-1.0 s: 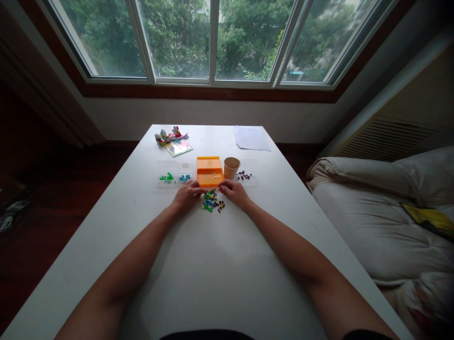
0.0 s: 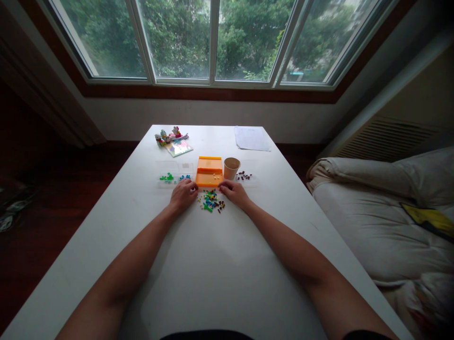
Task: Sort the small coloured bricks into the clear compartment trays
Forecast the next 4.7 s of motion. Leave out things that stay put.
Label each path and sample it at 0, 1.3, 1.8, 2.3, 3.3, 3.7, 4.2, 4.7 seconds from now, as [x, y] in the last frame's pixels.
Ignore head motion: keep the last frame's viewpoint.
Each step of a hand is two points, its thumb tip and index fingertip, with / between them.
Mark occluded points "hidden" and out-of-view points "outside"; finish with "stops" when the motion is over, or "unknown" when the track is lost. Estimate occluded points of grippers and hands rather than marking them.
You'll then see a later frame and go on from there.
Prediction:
small blue brick: [196, 189] [184, 177] [184, 177] hidden hidden hidden hidden hidden
left hand: [195, 191]/[198, 191] [184, 178]/[186, 177] [184, 177]/[185, 175] [188, 178]/[188, 176] [198, 185]/[200, 184] [194, 186]/[196, 184] [193, 186]/[194, 185] [193, 190]/[195, 189]

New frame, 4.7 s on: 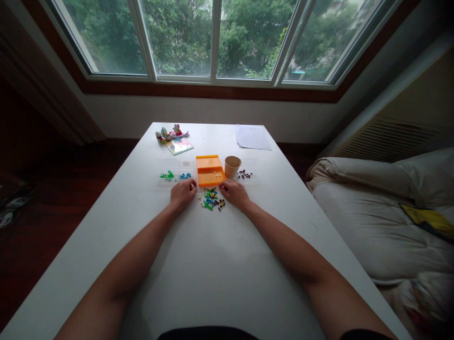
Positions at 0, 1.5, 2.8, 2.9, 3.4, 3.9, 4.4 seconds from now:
small blue brick: [195, 185] [186, 176] hidden hidden hidden hidden hidden
left hand: [194, 188]/[196, 187] [188, 179]/[187, 179] [203, 190]/[204, 189] [203, 191]/[204, 189] [202, 190]/[206, 187] stops

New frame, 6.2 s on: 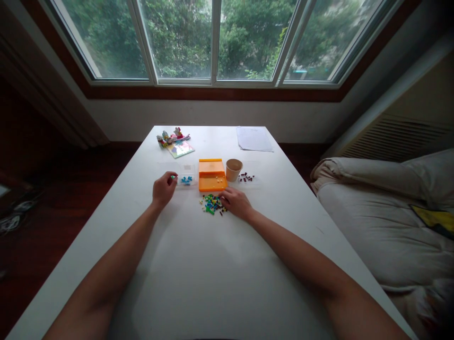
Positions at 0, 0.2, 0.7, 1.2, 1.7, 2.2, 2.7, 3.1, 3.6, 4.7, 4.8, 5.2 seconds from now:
small green brick: [175, 177] [163, 176] [163, 179] hidden hidden hidden hidden hidden hidden hidden hidden hidden
small dark brick: hidden hidden hidden [219, 195] [229, 188] [252, 177] [243, 178] hidden hidden hidden hidden hidden
left hand: [177, 179]/[177, 177] [165, 176]/[165, 175] [164, 180]/[163, 179] [168, 182]/[167, 181] [171, 182]/[171, 180] [183, 186]/[184, 181] [182, 186]/[184, 183] [181, 187]/[182, 181] [183, 188]/[183, 184] [182, 187]/[184, 181] [181, 186]/[184, 180] [207, 203]/[211, 200]
right hand: [222, 198]/[220, 198] [222, 198]/[220, 198] [220, 199]/[218, 197] [220, 196]/[219, 197] [229, 190]/[228, 190] [254, 175]/[253, 174] [246, 180]/[243, 178] [229, 191]/[226, 191] [227, 192]/[224, 189] [227, 191]/[224, 186] [228, 191]/[225, 187] [226, 205]/[226, 203]

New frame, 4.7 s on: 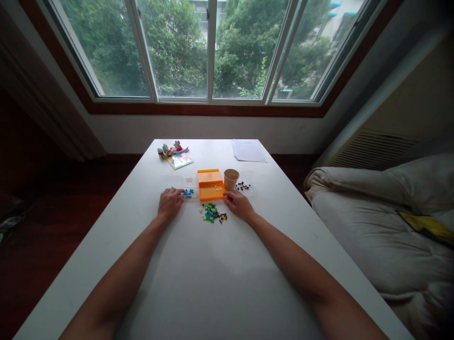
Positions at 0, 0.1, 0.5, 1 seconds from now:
left hand: [183, 197]/[186, 191] [183, 196]/[185, 190] [208, 212]/[211, 209] [218, 232]/[226, 225]
right hand: [226, 200]/[224, 196] [227, 200]/[224, 196] [226, 213]/[226, 211] [226, 206]/[224, 206]

